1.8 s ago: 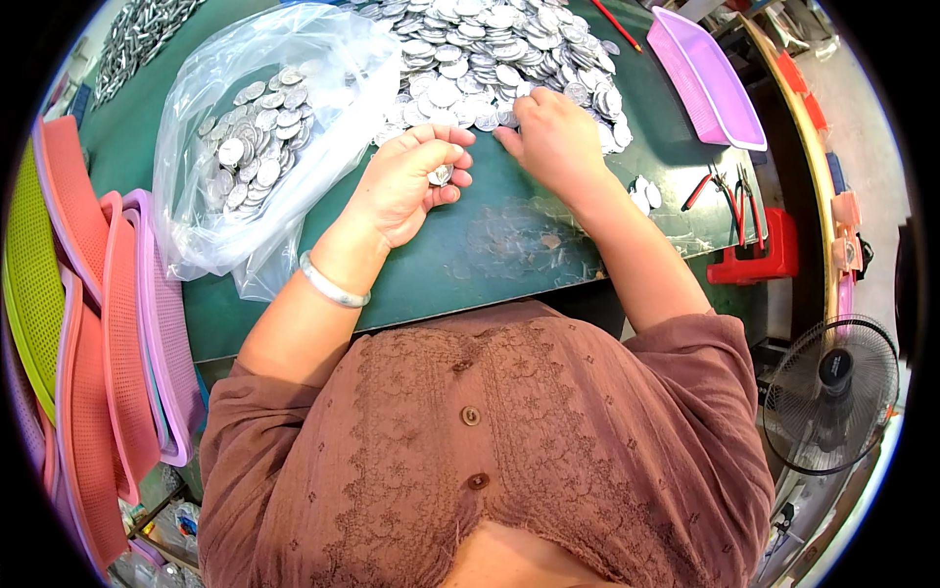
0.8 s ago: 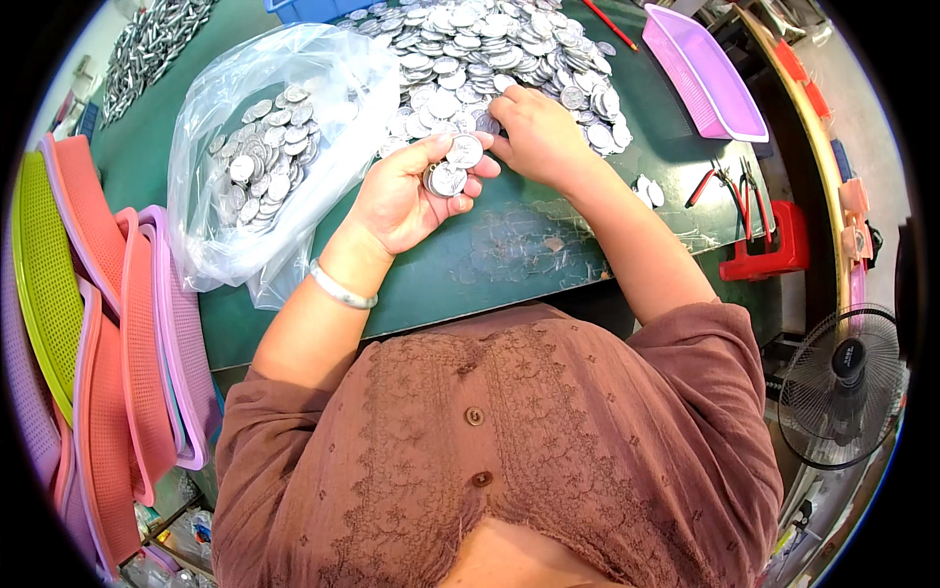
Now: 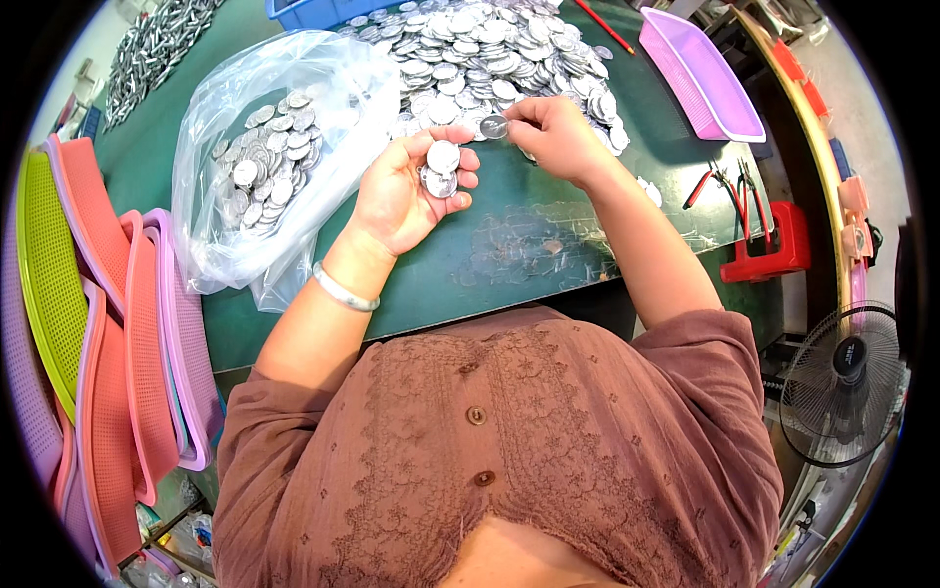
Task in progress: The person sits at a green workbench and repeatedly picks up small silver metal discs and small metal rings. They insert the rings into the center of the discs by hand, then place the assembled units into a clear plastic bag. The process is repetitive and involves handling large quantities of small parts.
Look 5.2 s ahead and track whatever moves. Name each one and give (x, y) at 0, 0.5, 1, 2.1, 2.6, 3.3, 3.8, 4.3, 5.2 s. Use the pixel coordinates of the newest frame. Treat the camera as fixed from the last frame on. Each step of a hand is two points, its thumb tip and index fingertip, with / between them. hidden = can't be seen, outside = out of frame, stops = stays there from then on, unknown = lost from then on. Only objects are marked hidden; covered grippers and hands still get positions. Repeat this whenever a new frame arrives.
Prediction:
silver metal disc: (493, 128) (476, 144) (431, 160) hidden hidden hidden hidden hidden hidden
silver metal disc: hidden hidden hidden (464, 145) (464, 145) (429, 181) hidden hidden hidden
silver metal disc: hidden hidden hidden hidden hidden (476, 138) (468, 148) (448, 156) hidden
left hand: (432, 139)/(467, 137) (460, 153)/(459, 144) (433, 140)/(437, 139) (454, 151)/(456, 146) (452, 151)/(457, 144) (436, 146)/(446, 145) (452, 149)/(455, 140) (437, 142)/(443, 144) (448, 148)/(456, 138)
right hand: (512, 130)/(503, 122) (494, 145)/(480, 136) (491, 137)/(497, 119) (488, 134)/(489, 111) (493, 133)/(491, 122) (487, 145)/(489, 123) (483, 141)/(482, 140) (487, 141)/(496, 124) (498, 145)/(499, 127)

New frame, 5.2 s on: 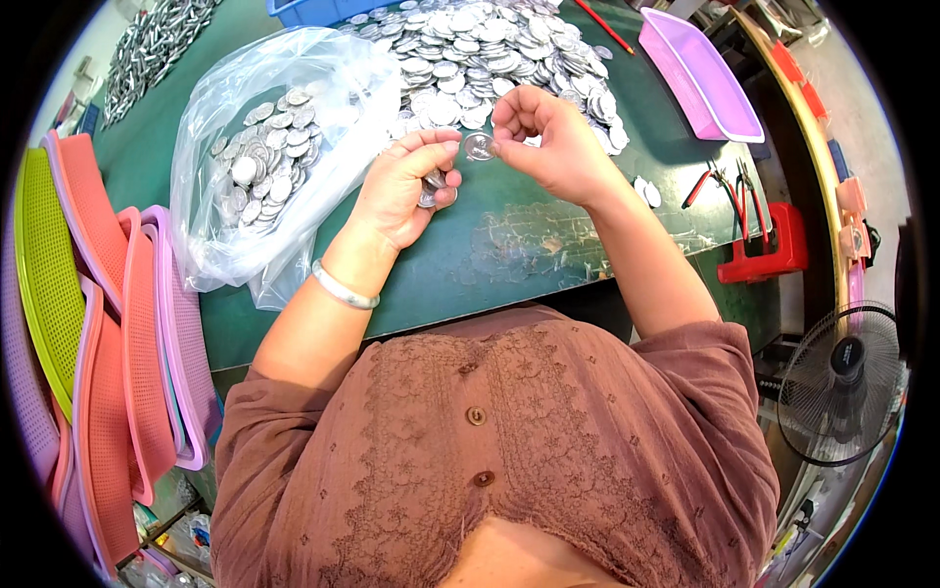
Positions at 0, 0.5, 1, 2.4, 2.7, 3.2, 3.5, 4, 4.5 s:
handful of silver discs: (430, 187) (457, 185) (455, 190) (447, 209) (447, 211) (448, 211) (451, 218) hidden hidden
silver metal disc: (477, 147) (621, 173) hidden hidden hidden hidden hidden hidden hidden
left hand: (447, 146)/(455, 137) (470, 165)/(482, 145) (468, 161)/(482, 148) (473, 167)/(479, 167) (473, 168)/(479, 168) (474, 167)/(482, 168) (483, 177)/(485, 176) stops
right hand: (498, 144)/(499, 125) (636, 172)/(626, 161) (592, 164)/(593, 149) (522, 162)/(510, 167) (518, 165)/(507, 171) (520, 169)/(511, 172) (520, 163)/(510, 162) (514, 170)/(506, 170) (512, 183)/(510, 173)

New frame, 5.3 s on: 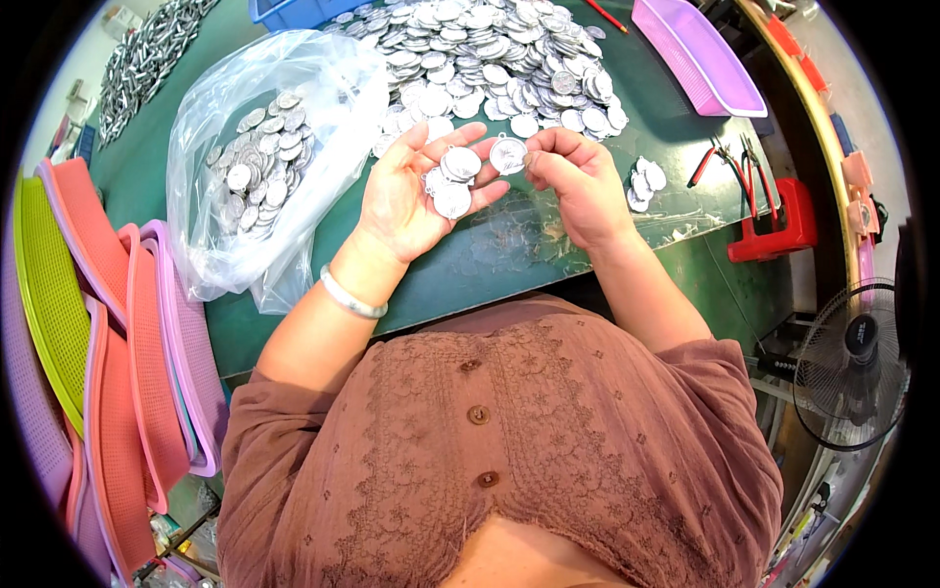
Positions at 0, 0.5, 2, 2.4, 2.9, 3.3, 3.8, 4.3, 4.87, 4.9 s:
silver metal disc: hidden hidden (422, 191) (423, 194) (425, 192) (437, 135) hidden hidden hidden hidden
left hand: (420, 124)/(485, 131) (449, 143)/(463, 140) (423, 197)/(407, 186) (424, 203)/(408, 192) (416, 199)/(416, 183) (423, 126)/(439, 112) outside (409, 133)/(416, 119) (427, 143)/(435, 136) (428, 144)/(435, 136)
right hand: (532, 157)/(524, 153) (506, 155)/(508, 158) (451, 141)/(439, 125) (459, 134)/(445, 122) (454, 136)/(437, 114) (449, 145)/(446, 131) (445, 147)/(450, 137) (459, 122)/(455, 121) (453, 129)/(435, 127) (453, 129)/(436, 126)

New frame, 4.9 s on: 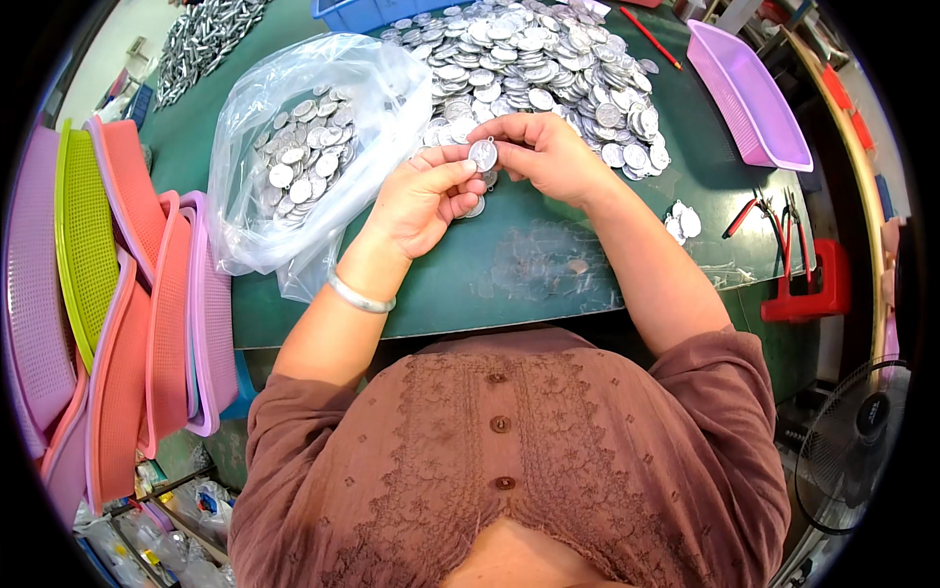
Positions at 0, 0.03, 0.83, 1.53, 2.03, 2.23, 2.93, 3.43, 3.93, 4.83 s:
silver metal disc: (482, 154) (483, 154) (455, 159) hidden hidden hidden hidden hidden hidden hidden
silver metal disc: hidden hidden (484, 177) (470, 166) (472, 165) (473, 164) (603, 162) (676, 213) hidden hidden
left hand: (466, 159)/(475, 153) (466, 161)/(475, 154) (446, 167)/(450, 151) (458, 164)/(459, 161) (458, 164)/(458, 157) (458, 165)/(458, 156) (458, 178)/(455, 170) (464, 213)/(455, 201) (472, 175)/(475, 171) (468, 170)/(465, 139)
right hand: (492, 149)/(476, 145) (493, 149)/(477, 144) (500, 183)/(502, 162) (491, 165)/(486, 146) (502, 167)/(494, 156) (493, 156)/(486, 151) (617, 157)/(618, 161) (684, 202)/(692, 202) (502, 181)/(486, 176) (501, 167)/(489, 167)

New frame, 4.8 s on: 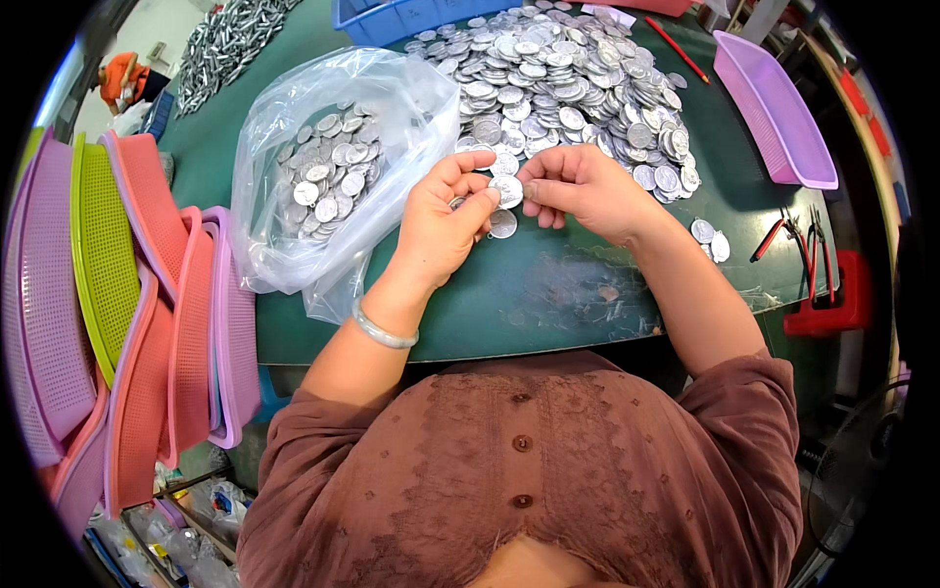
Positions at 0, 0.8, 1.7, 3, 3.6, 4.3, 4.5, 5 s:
silver metal disc: (505, 191) (506, 197) (468, 205) hidden hidden hidden hidden hidden
silver metal disc: (501, 223) (501, 223) (509, 226) (467, 209) hidden hidden hidden hidden
silver metal disc: hidden hidden hidden (518, 201) (516, 203) (493, 189) (492, 190) hidden
left hand: (498, 194)/(495, 161) (490, 190)/(497, 174) (471, 193)/(482, 171) (468, 189)/(474, 172) (480, 191)/(487, 183) (491, 193)/(485, 189) (490, 196)/(483, 190) (464, 190)/(470, 175)
right hand: (532, 191)/(519, 190) (525, 188)/(523, 204) (524, 239)/(517, 218) (533, 211)/(531, 190) (528, 210)/(521, 187) (535, 202)/(527, 178) (541, 208)/(532, 185) (536, 216)/(512, 193)

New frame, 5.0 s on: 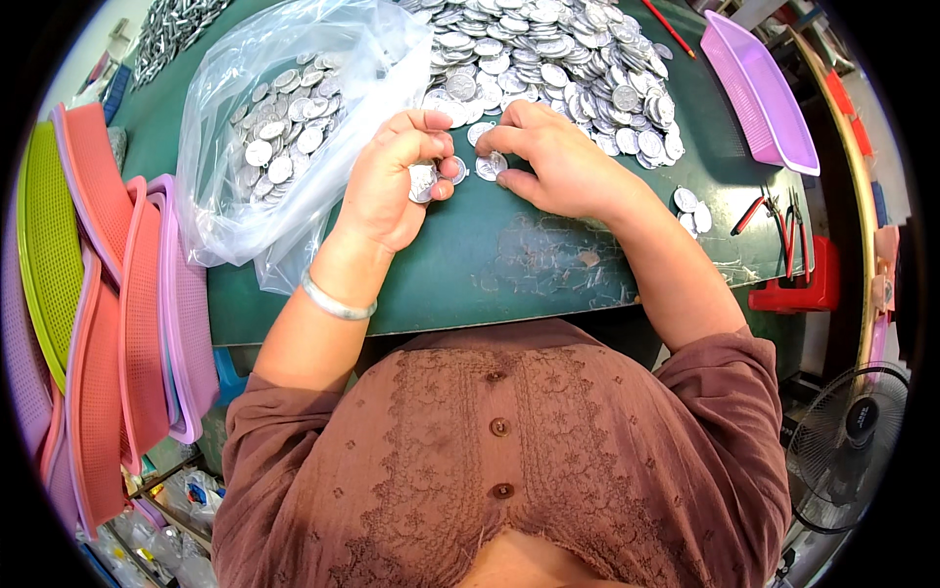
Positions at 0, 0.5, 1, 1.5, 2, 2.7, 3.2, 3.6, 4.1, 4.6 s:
silver metal disc: (491, 166) (491, 165) (494, 170) (482, 164) (471, 155) hidden hidden hidden hidden hidden
silver metal disc: (480, 135) (480, 135) (480, 135) (480, 135) (499, 154) (484, 136) (480, 126) (468, 171) hidden hidden
handful of silver discs: (423, 181) hidden hidden hidden (435, 186) (448, 186) (446, 183) (452, 190) (438, 185) (434, 187)
left hand: (434, 143)/(441, 127) (451, 155)/(465, 143) (471, 163)/(478, 148) (474, 159)/(474, 163) (454, 145)/(455, 149) (459, 138)/(475, 143) (461, 139)/(465, 135) (468, 142)/(478, 145) (443, 132)/(465, 139) (445, 129)/(464, 141)
right hand: (511, 174)/(485, 149) (502, 181)/(506, 145) (504, 178)/(505, 152) (515, 159)/(489, 125) (504, 169)/(501, 140) (503, 143)/(504, 132) (510, 122)/(496, 123) (508, 125)/(502, 119) (508, 111)/(502, 96) (499, 126)/(502, 104)

